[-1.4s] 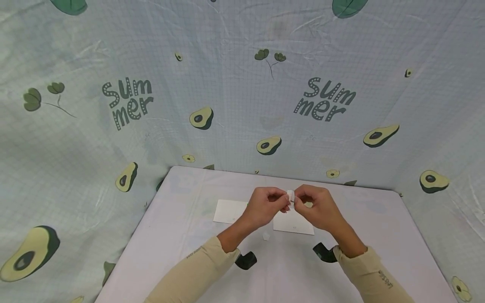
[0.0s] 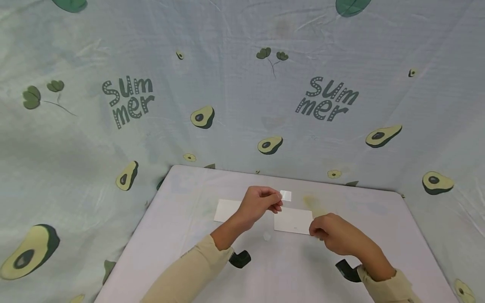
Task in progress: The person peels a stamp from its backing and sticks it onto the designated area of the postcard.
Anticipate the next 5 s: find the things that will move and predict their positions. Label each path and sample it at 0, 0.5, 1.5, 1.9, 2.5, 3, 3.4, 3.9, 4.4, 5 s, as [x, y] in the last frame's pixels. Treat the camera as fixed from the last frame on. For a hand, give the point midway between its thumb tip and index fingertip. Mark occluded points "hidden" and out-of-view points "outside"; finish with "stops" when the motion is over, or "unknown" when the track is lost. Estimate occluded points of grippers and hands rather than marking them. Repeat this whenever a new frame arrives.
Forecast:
green postage stamp: [286, 195] [288, 196] [302, 197] [302, 199] [301, 205] [302, 197] [305, 195] [304, 198] [306, 201] [308, 205]
small translucent stamp backing: [314, 237] [291, 259] stops
left hand: [280, 199] [281, 199] [292, 198] [295, 198] [297, 207] [297, 202] [288, 207] [284, 214] [280, 218] [278, 219]
right hand: [311, 237] [308, 232] [302, 198] [302, 198] [298, 198] [301, 195] [305, 192] [305, 196] [306, 198] [308, 202]

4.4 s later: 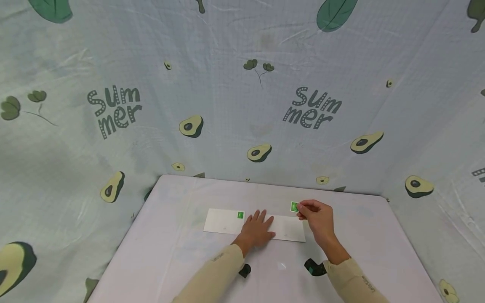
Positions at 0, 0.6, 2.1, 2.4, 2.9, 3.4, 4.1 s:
green postage stamp: [295, 207] [297, 211] [300, 220] stops
right hand: [295, 204] [297, 208] [300, 218] [299, 219] [297, 220] stops

